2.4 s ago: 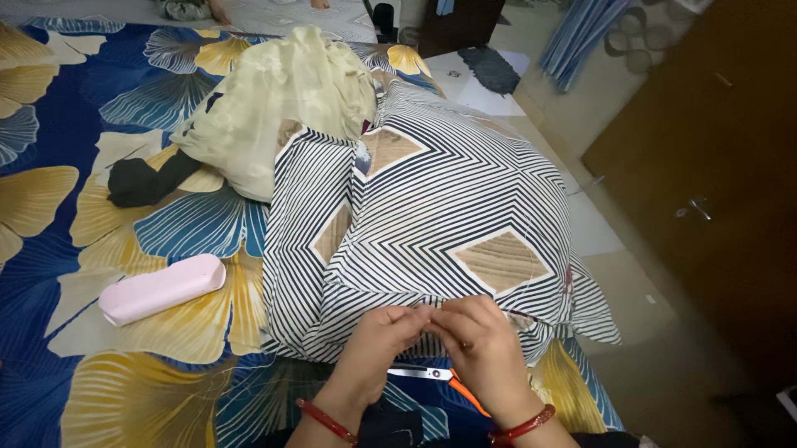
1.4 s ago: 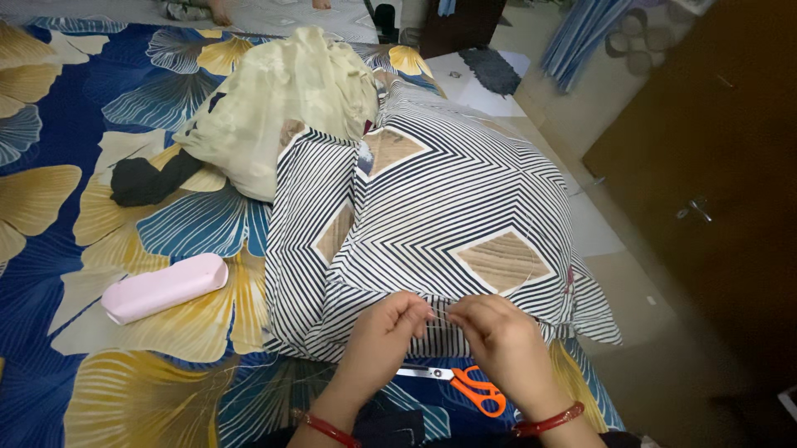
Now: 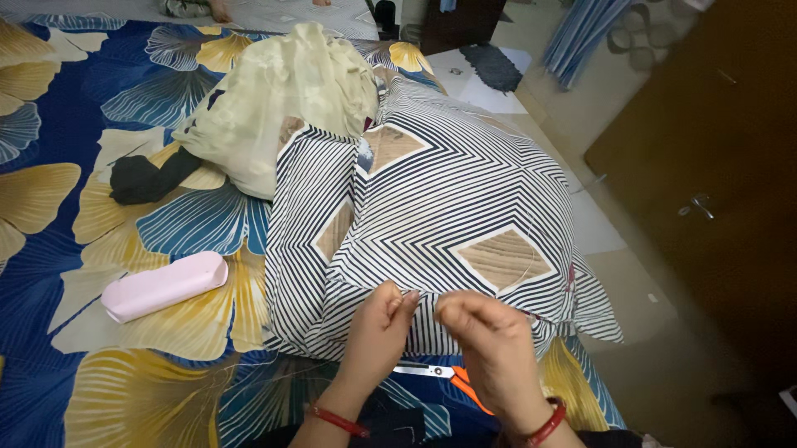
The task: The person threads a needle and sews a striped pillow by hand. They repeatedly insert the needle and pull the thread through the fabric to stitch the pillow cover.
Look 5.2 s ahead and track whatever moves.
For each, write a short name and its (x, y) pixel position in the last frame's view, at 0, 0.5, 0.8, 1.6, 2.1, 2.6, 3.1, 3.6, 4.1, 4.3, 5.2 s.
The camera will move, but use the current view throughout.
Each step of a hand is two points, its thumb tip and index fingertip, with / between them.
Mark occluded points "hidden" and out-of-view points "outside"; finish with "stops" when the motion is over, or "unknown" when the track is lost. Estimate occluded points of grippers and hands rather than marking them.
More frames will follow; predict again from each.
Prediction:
thin pale sewing thread: (427, 294) (425, 311) (430, 318) (437, 315) (436, 321) (448, 299) (442, 302) (431, 325) (458, 303) (447, 309) (503, 305)
left hand: (419, 293)/(393, 316) (419, 294)/(423, 318) (412, 294)/(414, 312) (428, 305)/(420, 324) (434, 313)/(425, 333) (425, 305)/(416, 322) (441, 319)/(434, 336) (419, 301)/(413, 316) (444, 323)/(433, 342) (437, 311)/(422, 329) (490, 315)/(474, 328)
right hand: (449, 315)/(441, 307) (430, 328)/(424, 311) (453, 341)/(448, 342) (456, 328)/(449, 315) (439, 335)/(435, 326) (485, 301)/(468, 304) (461, 310)/(448, 288) (454, 342)/(444, 343) (481, 279)/(472, 280) (464, 316)/(461, 305) (542, 308)/(521, 303)

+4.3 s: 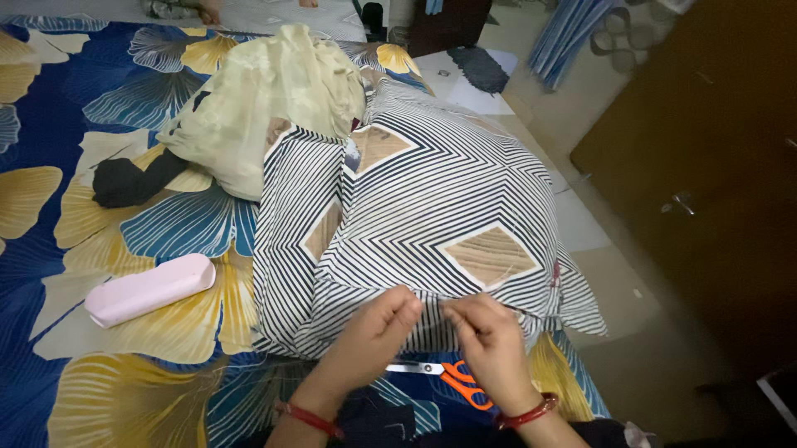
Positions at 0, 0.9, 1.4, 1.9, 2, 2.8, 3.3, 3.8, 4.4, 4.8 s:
thin pale sewing thread: (432, 305) (486, 299) (490, 303) (495, 302) (484, 300) (498, 307) (503, 306) (512, 305) (509, 294) (513, 294)
left hand: (422, 307)/(408, 325) (473, 309)/(458, 323) (501, 317)/(491, 319) (485, 310)/(476, 309) (476, 297)/(466, 294) (492, 291)/(491, 276) (512, 313)/(503, 305) (518, 316)/(512, 307) (506, 301)/(510, 291) (511, 303)/(512, 304)
right hand: (449, 311)/(447, 301) (524, 302)/(504, 298) (498, 319)/(491, 300) (503, 299)/(522, 299) (499, 304)/(519, 305) (499, 308)/(499, 304) (503, 312)/(493, 307) (512, 305)/(508, 299) (519, 297)/(513, 292) (514, 312)/(512, 300)

